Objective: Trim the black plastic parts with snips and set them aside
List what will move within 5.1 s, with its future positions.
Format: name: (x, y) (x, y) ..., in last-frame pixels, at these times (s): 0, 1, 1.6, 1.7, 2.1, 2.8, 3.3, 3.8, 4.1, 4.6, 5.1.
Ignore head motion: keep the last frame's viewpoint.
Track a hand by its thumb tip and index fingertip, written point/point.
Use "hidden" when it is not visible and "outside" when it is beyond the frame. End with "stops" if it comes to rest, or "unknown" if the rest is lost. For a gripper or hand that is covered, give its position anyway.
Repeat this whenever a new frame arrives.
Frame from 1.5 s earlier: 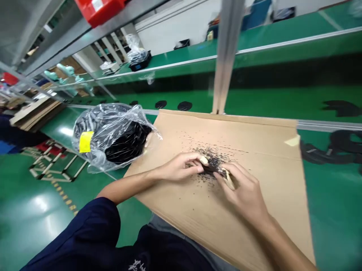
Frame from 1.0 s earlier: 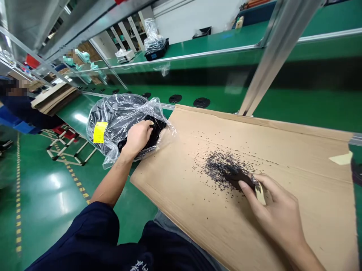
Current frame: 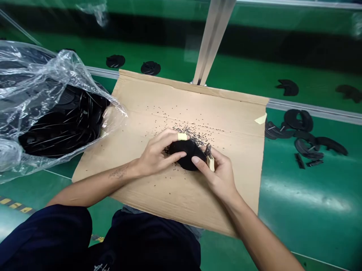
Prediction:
yellow-handled snips: (210, 158) (207, 162) (207, 166) (209, 167) (207, 168) (205, 169) (207, 167) (202, 156) (201, 156) (198, 157) (199, 158)
black crescent plastic part: (193, 160) (189, 159) (188, 158) (187, 158) (188, 160) (187, 162) (185, 160) (178, 155) (175, 151) (173, 148) (174, 152)
black oval plastic part: (182, 149) (180, 153) (179, 154) (178, 154) (179, 157) (179, 158) (177, 157) (174, 154) (171, 149) (170, 146) (170, 150)
left hand: (186, 152)/(189, 137) (186, 154)/(193, 140) (186, 159)/(190, 149) (187, 161)/(189, 148) (185, 163)/(190, 151) (183, 164)/(189, 153) (185, 164)/(189, 152) (186, 161)/(187, 149) (184, 156)/(181, 146) (182, 154)/(184, 144) (182, 159)/(186, 148)
right hand: (191, 156)/(194, 157) (189, 156)/(192, 157) (194, 159)/(191, 157) (193, 159)/(192, 157) (193, 160)/(191, 158) (191, 164)/(188, 160) (191, 161)/(189, 158) (203, 153)/(198, 146) (192, 158)/(199, 139) (190, 160)/(193, 144) (191, 160)/(191, 147)

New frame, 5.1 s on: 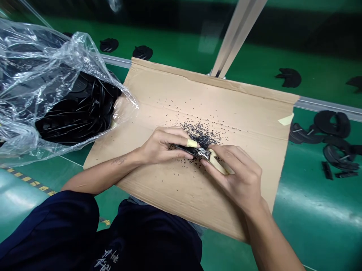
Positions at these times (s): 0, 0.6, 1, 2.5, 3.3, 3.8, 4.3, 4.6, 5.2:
yellow-handled snips: (213, 159) (218, 161) (216, 168) (215, 161) (213, 162) (221, 149) (211, 151) (206, 153) (203, 157)
black crescent plastic part: (187, 150) (189, 150) (195, 155) (195, 162) (195, 163) (192, 144) (190, 47) (181, 59) (165, 58)
black oval plastic part: (183, 148) (183, 147) (188, 152) (190, 156) (191, 159) (185, 141) (182, 44) (176, 56) (166, 56)
black crescent plastic part: (290, 78) (290, 78) (290, 78) (290, 78) (290, 78) (290, 78) (290, 78) (290, 78) (324, 79)
left hand: (195, 158)/(200, 147) (196, 159)/(198, 145) (193, 154)/(193, 151) (193, 151)/(201, 150) (192, 156)/(201, 154) (195, 147)/(197, 139) (197, 49)/(196, 44) (177, 55)/(183, 55) (265, 80)/(267, 79)
right hand: (203, 160)/(205, 147) (199, 160)/(208, 151) (205, 160)/(207, 157) (211, 155)/(208, 147) (216, 155)/(208, 151) (222, 148)/(220, 138) (218, 153)/(216, 144) (216, 158)/(211, 151) (209, 158)/(207, 150)

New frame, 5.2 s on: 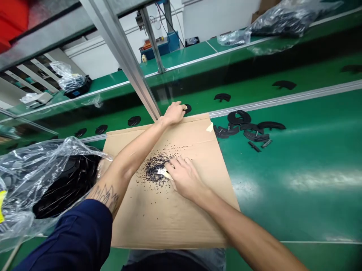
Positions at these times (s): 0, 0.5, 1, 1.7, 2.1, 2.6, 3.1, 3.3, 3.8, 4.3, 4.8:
yellow-handled snips: (165, 174) (171, 165) (169, 161) (169, 159) (166, 162) (164, 164) (163, 163) (162, 165) (163, 166) (164, 168) (164, 174)
black crescent plastic part: (186, 109) (174, 136) (168, 166) (166, 178) (162, 179) (161, 179) (162, 180) (161, 181) (160, 179) (159, 176) (156, 177)
black oval plastic part: hidden hidden hidden (139, 164) (148, 166) (149, 168) (150, 173) (149, 176) (149, 175) (149, 172) (145, 175)
left hand: (183, 113)/(185, 111) (168, 134)/(170, 135) (97, 162)/(96, 164) (125, 168)/(131, 165) (147, 171)/(145, 170) (151, 172)/(154, 158) (154, 177)/(156, 162) (155, 179)/(157, 165) (154, 178)/(158, 161) (152, 178)/(155, 165) (149, 180)/(151, 169)
right hand: (170, 173)/(166, 167) (172, 160)/(167, 148) (158, 163)/(161, 158) (157, 165)/(164, 163) (154, 168)/(163, 167) (149, 171)/(161, 168) (148, 171)/(161, 168) (146, 173)/(160, 169) (148, 173)/(159, 169) (150, 173)/(157, 170) (154, 177)/(153, 173)

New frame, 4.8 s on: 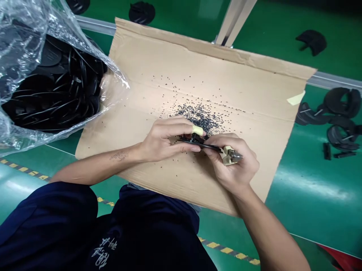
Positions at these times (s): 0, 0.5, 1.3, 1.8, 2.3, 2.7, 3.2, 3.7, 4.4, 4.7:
yellow-handled snips: (230, 155) (222, 156) (222, 158) (222, 160) (210, 168) (223, 156) (216, 146) (216, 146) (216, 140) (220, 151)
black crescent plastic part: (203, 145) (201, 147) (197, 152) (199, 147) (181, 161) (193, 142) (193, 139) (194, 142) (194, 136) (195, 140)
black oval plastic part: (192, 140) (191, 145) (187, 148) (192, 143) (173, 161) (187, 139) (187, 137) (188, 140) (188, 134) (188, 136)
left hand: (202, 153)/(206, 136) (199, 152)/(204, 142) (199, 160)/(205, 144) (192, 147)/(202, 144) (194, 160)/(190, 157) (198, 151)/(203, 137) (196, 145)/(204, 134) (195, 146)/(206, 137) (194, 139)/(201, 131) (194, 140)/(196, 133)
right hand: (202, 146)/(209, 145) (203, 147)/(204, 147) (199, 151)/(202, 149) (204, 150)/(205, 150) (198, 157)/(194, 159) (205, 147)/(206, 146) (214, 140)/(208, 133) (219, 138)/(212, 135) (217, 136)/(212, 128) (207, 143)/(205, 140)

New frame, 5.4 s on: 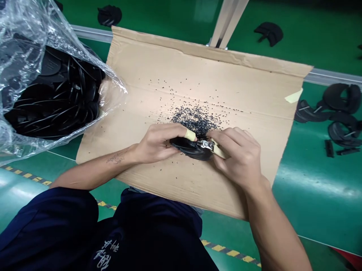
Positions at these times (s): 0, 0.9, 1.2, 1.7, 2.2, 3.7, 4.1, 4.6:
yellow-handled snips: (213, 148) (211, 152) (212, 152) (211, 155) (212, 142) (205, 145) (231, 147) (230, 144)
black crescent plastic part: (194, 151) (194, 156) (194, 156) (194, 158) (193, 143) (157, 23) stops
black oval plastic part: (188, 145) (188, 150) (188, 150) (188, 153) (188, 142) (156, 21) stops
black crescent plastic part: (269, 32) (269, 32) (269, 32) (269, 32) (269, 32) (272, 39) (212, 132) (208, 132)
left hand: (190, 143)/(196, 143) (191, 152)/(197, 147) (191, 152)/(198, 147) (190, 153)/(199, 148) (193, 149)/(199, 140) (278, 41)/(276, 37) (217, 123)/(214, 124) (90, 87)/(90, 87)
right hand: (213, 140)/(205, 135) (209, 144)/(204, 133) (208, 142)/(205, 134) (211, 143)/(206, 139) (217, 138)/(211, 131) (208, 146)/(208, 142) (224, 141)/(226, 127) (211, 135)/(213, 128)

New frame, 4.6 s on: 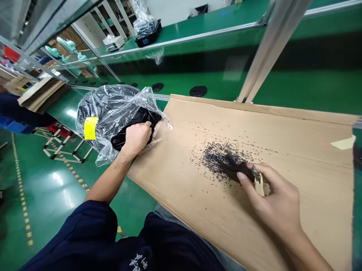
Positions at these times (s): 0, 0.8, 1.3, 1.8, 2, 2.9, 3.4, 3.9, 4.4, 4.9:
yellow-handled snips: (259, 183) (255, 181) (250, 184) (248, 185) (249, 186) (251, 192) (254, 190) (243, 180) (239, 182) (239, 182)
black crescent plastic part: (236, 169) (232, 180) (228, 182) (227, 181) (227, 179) (226, 179) (225, 179) (217, 166) (215, 170) (216, 172)
black oval plastic part: hidden (220, 170) (221, 170) (218, 171) (218, 172) (218, 174) (217, 174) (211, 164) (210, 167) (211, 169)
left hand: (150, 127)/(149, 127) (225, 173)/(228, 161) (224, 172)/(232, 163) (226, 174)/(230, 167) (226, 177)/(228, 172) (225, 181)/(230, 172) (227, 184)/(236, 169) (222, 173)/(227, 163) (221, 177)/(226, 169) (219, 179)/(226, 170)
right hand: (239, 171)/(241, 166) (233, 175)/(234, 175) (228, 178)/(231, 179) (227, 179)/(230, 178) (229, 179)/(231, 174) (231, 182)/(231, 181) (231, 181)/(233, 179) (231, 180)/(234, 163) (230, 183)/(231, 168) (233, 182)/(232, 170)

